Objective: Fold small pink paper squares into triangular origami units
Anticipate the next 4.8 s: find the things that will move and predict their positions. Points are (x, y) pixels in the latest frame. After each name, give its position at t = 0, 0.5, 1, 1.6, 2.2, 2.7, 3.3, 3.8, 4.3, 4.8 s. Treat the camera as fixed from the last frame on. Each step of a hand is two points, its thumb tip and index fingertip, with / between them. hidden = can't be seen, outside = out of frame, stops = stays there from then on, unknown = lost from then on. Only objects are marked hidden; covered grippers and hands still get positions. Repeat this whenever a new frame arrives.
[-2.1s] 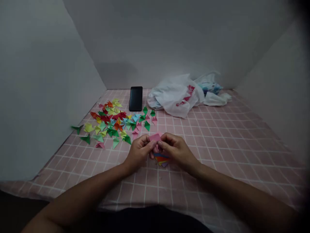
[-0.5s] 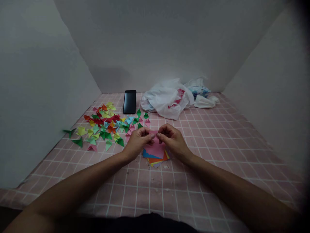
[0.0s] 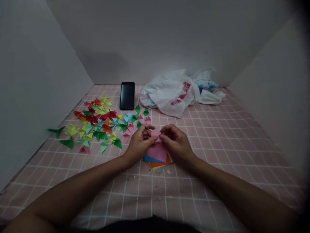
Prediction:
small folded pink paper: (156, 136) (156, 137) (157, 138) (157, 139) (157, 136) (157, 136) (157, 140) stops
left hand: (159, 137)/(154, 129) (159, 137)/(154, 133) (157, 136)/(154, 134) (156, 137)/(153, 135) (154, 136)/(154, 139) (153, 137)/(154, 136) stops
right hand: (160, 136)/(161, 133) (160, 137)/(162, 137) (160, 137)/(161, 136) (160, 137)/(161, 136) (160, 138)/(158, 138) (162, 137)/(161, 136) (160, 138)/(160, 138) (161, 140)/(160, 142) (160, 141)/(160, 143) (161, 135)/(160, 139)

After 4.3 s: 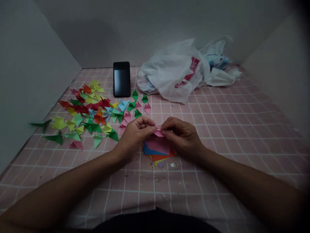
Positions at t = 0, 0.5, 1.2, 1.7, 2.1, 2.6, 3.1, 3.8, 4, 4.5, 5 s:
right hand: (163, 131)/(163, 135) (163, 125)/(163, 130) (159, 131)/(162, 133) (160, 128)/(162, 132) stops

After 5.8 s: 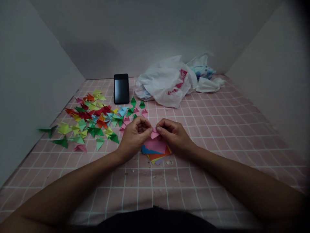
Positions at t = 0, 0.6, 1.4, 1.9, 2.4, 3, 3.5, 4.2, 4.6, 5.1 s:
left hand: (154, 129)/(149, 127) (154, 127)/(149, 125) (155, 129)/(150, 125) (155, 134)/(154, 125) stops

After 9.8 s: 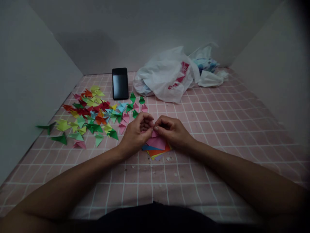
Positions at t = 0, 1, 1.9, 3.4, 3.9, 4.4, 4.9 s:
left hand: (153, 130)/(152, 122) (152, 126)/(148, 118) (151, 125)/(148, 118) (152, 127)/(149, 122) (150, 123)/(147, 119) (154, 126)/(150, 122) (155, 126)/(154, 124)

